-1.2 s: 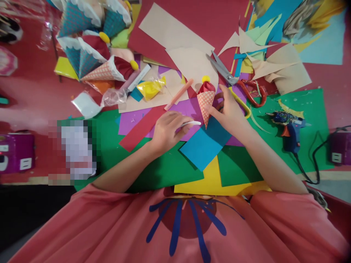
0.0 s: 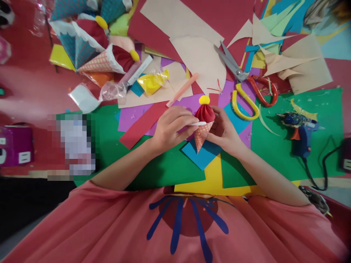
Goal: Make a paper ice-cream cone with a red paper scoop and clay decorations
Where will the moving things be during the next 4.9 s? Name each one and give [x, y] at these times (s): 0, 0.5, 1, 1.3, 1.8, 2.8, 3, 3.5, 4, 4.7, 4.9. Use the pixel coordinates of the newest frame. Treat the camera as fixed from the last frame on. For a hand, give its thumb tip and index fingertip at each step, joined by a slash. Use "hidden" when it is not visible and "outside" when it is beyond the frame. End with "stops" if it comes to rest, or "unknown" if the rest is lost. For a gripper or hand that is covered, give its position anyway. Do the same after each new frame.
paper ice-cream cone with red scoop and yellow top: [203, 123] [203, 126] [203, 126] [203, 126] [207, 125] [206, 126] [206, 125] [212, 122] [212, 122] [209, 124] [207, 122]
white clay strip: [197, 124] [202, 127] [202, 128] [202, 128] [205, 124] [205, 126] [206, 126] [211, 125] [211, 126] [209, 130] [207, 127]
left hand: [198, 126]/[198, 123] [201, 130]/[200, 127] [202, 131]/[201, 128] [202, 133]/[201, 126] [198, 125]/[197, 122] [194, 126]/[195, 122] [194, 126]/[195, 123] [197, 125]/[196, 121] [197, 126]/[196, 123] [199, 129]/[196, 124] [199, 126]/[195, 122]
right hand: [199, 134]/[203, 110] [206, 128]/[203, 111] [204, 127]/[203, 112] [203, 129]/[203, 111] [215, 124]/[207, 110] [216, 119]/[208, 116] [216, 118]/[209, 116] [219, 111]/[206, 114] [219, 111]/[205, 116] [216, 111]/[212, 115] [222, 109]/[211, 114]

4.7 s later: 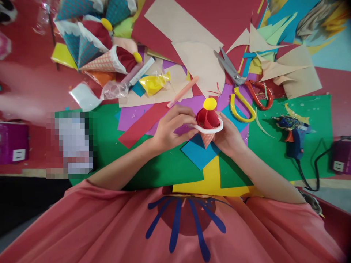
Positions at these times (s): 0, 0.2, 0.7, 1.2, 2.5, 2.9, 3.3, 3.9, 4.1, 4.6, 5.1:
paper ice-cream cone with red scoop and yellow top: [208, 125] [206, 123] [204, 123] [206, 125] [207, 128] [204, 128] [204, 131] [203, 131] [203, 131] [210, 128] [209, 128]
left hand: [199, 129]/[196, 124] [199, 127]/[195, 122] [200, 128]/[197, 124] [198, 125]/[196, 124] [199, 130]/[199, 128] [198, 129]/[199, 127] [200, 132]/[202, 129] [200, 132]/[200, 129] [201, 133]/[202, 130] [202, 136]/[202, 121] [201, 131]/[198, 129]
right hand: [215, 113]/[211, 116] [221, 111]/[210, 116] [210, 130]/[204, 117] [213, 124]/[204, 118] [215, 124]/[203, 121] [212, 125]/[201, 122] [206, 129]/[198, 124] [208, 126]/[198, 127] [209, 127]/[198, 127] [219, 119]/[202, 124] [218, 120]/[198, 128]

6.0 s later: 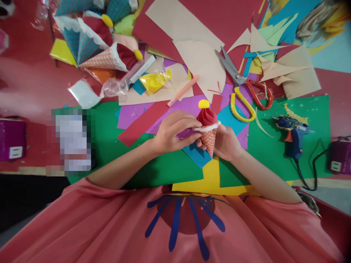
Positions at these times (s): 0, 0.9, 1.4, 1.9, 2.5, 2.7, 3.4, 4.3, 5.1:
paper ice-cream cone with red scoop and yellow top: [208, 129] [205, 129] [205, 131] [201, 130] [200, 122] [200, 117] [197, 113] [202, 124] [201, 124]
white clay strip: [208, 129] [206, 130] [205, 132] [202, 130] [200, 117] [203, 110] [199, 108] [202, 124] [203, 126]
left hand: [201, 134]/[202, 128] [201, 133]/[202, 130] [203, 135]/[200, 131] [203, 132]/[205, 126] [195, 118]/[199, 111] [191, 110]/[194, 102] [193, 110]/[203, 111] [194, 121]/[207, 128] [199, 110]/[207, 127]
right hand: [217, 123]/[198, 132] [205, 132]/[199, 122] [207, 127]/[202, 123] [206, 125]/[197, 121] [212, 121]/[203, 112] [210, 121]/[212, 109] [221, 126]/[220, 112] [211, 128]/[208, 127] [212, 131]/[209, 124]

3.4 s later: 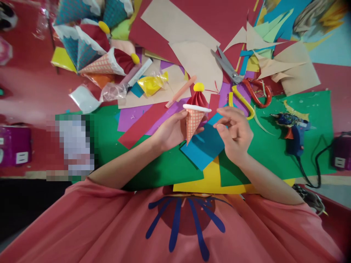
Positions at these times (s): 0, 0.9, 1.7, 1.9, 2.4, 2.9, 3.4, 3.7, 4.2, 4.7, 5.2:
paper ice-cream cone with red scoop and yellow top: [195, 113] [200, 124] [199, 125] [199, 125] [200, 125] [201, 133] [197, 145] [195, 125] [201, 128] [200, 129] [198, 131]
white clay strip: [197, 108] [200, 124] [201, 126] [200, 128] [196, 129] [193, 137] [197, 155] [195, 124] [201, 128] [201, 130] [198, 131]
left hand: [190, 110]/[201, 111] [192, 122]/[205, 128] [196, 110]/[205, 127] [197, 119]/[204, 123] [199, 125]/[206, 118] [205, 140]/[209, 126] [205, 150]/[207, 140] [191, 108]/[205, 113] [201, 126]/[203, 110] [202, 127]/[201, 112] [202, 129]/[201, 114]
right hand: [218, 125]/[217, 111] [208, 128]/[206, 127] [210, 131]/[206, 124] [210, 133]/[206, 122] [203, 137]/[211, 104] [205, 138]/[211, 111] [200, 148]/[199, 117] [205, 139]/[206, 105] [205, 127]/[202, 112] [202, 128]/[201, 115] [203, 128]/[201, 117]

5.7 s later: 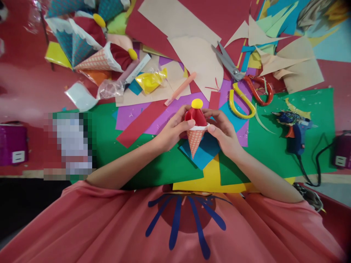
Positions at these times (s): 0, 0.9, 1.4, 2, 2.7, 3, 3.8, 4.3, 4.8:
paper ice-cream cone with red scoop and yellow top: [196, 129] [204, 116] [207, 120] [207, 120] [207, 119] [208, 119] [206, 120] [206, 121] [208, 123]
white clay strip: [197, 128] [203, 120] [204, 123] [206, 121] stops
left hand: [197, 120]/[199, 106] [202, 125]/[202, 115] [203, 128]/[201, 120] [202, 124]/[204, 123] [201, 121]/[205, 126] [203, 121]/[205, 126] [205, 125]/[207, 129] [204, 121]/[203, 134] [209, 126]/[208, 128]
right hand: [207, 125]/[204, 118] [217, 123]/[219, 113] [210, 127]/[211, 107] [215, 124]/[206, 101] [214, 123]/[209, 104] [213, 121]/[208, 105] [211, 122]/[211, 107] [213, 122]/[211, 105] [213, 122]/[208, 109]

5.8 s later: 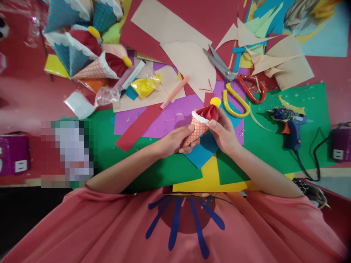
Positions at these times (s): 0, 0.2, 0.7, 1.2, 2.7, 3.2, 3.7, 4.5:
right hand: [208, 119]/[204, 110] [214, 116]/[206, 112] [211, 117]/[205, 117] [215, 115]/[205, 117] [212, 119]/[203, 116] [208, 122]/[201, 110] [220, 117]/[201, 112] [218, 119]/[202, 107]

